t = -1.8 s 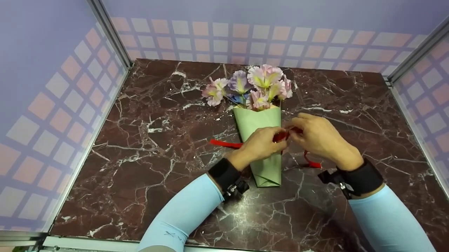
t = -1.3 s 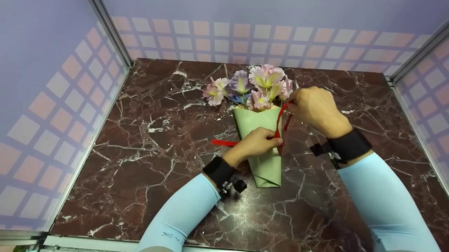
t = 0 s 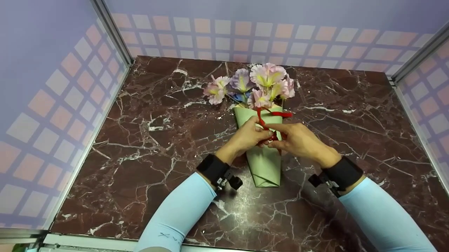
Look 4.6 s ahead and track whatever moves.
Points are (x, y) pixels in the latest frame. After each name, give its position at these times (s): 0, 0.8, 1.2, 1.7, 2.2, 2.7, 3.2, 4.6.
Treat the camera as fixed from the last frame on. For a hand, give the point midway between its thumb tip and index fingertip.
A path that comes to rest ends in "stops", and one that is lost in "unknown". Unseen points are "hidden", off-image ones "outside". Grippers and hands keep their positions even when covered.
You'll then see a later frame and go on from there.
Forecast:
red ribbon: (268, 133) (268, 136) (272, 142) (272, 146) (269, 147) (264, 148) stops
left hand: (268, 127) (261, 129) (266, 141) (242, 139) (226, 139) (199, 142) (197, 144) (235, 147)
right hand: (265, 133) (270, 141) (270, 138) (289, 143) (299, 148) (315, 152) (319, 152) (307, 147)

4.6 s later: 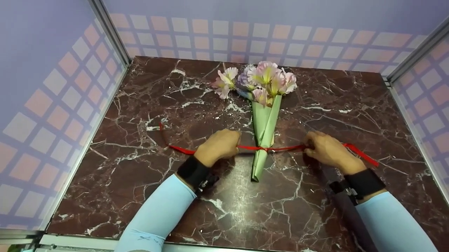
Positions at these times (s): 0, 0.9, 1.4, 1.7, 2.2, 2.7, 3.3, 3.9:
left hand: (233, 147) (242, 158) (245, 156) (247, 155) (248, 157) (248, 153) (245, 136) (253, 129)
right hand: (304, 146) (317, 134) (297, 104) (275, 104) (250, 114) (254, 116) (257, 113) (253, 134)

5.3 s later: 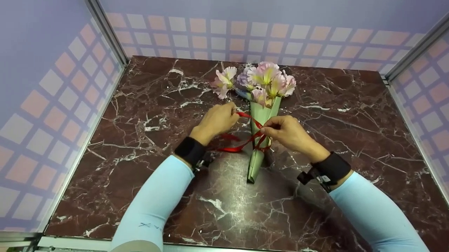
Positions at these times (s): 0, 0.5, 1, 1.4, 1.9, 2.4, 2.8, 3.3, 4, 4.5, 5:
red ribbon: (258, 137) (259, 137) (264, 143) (263, 144) (261, 145) (262, 145) (261, 146) (260, 144) (259, 142) (261, 151) (261, 145)
left hand: (232, 114) (239, 146) (270, 155) (282, 161) (255, 135) (259, 134) (258, 134) (257, 133) (259, 136) (260, 152) (263, 158)
right hand: (259, 129) (259, 125) (256, 126) (256, 129) (258, 129) (263, 129) (262, 153) (266, 140) (263, 138) (264, 136) (266, 138)

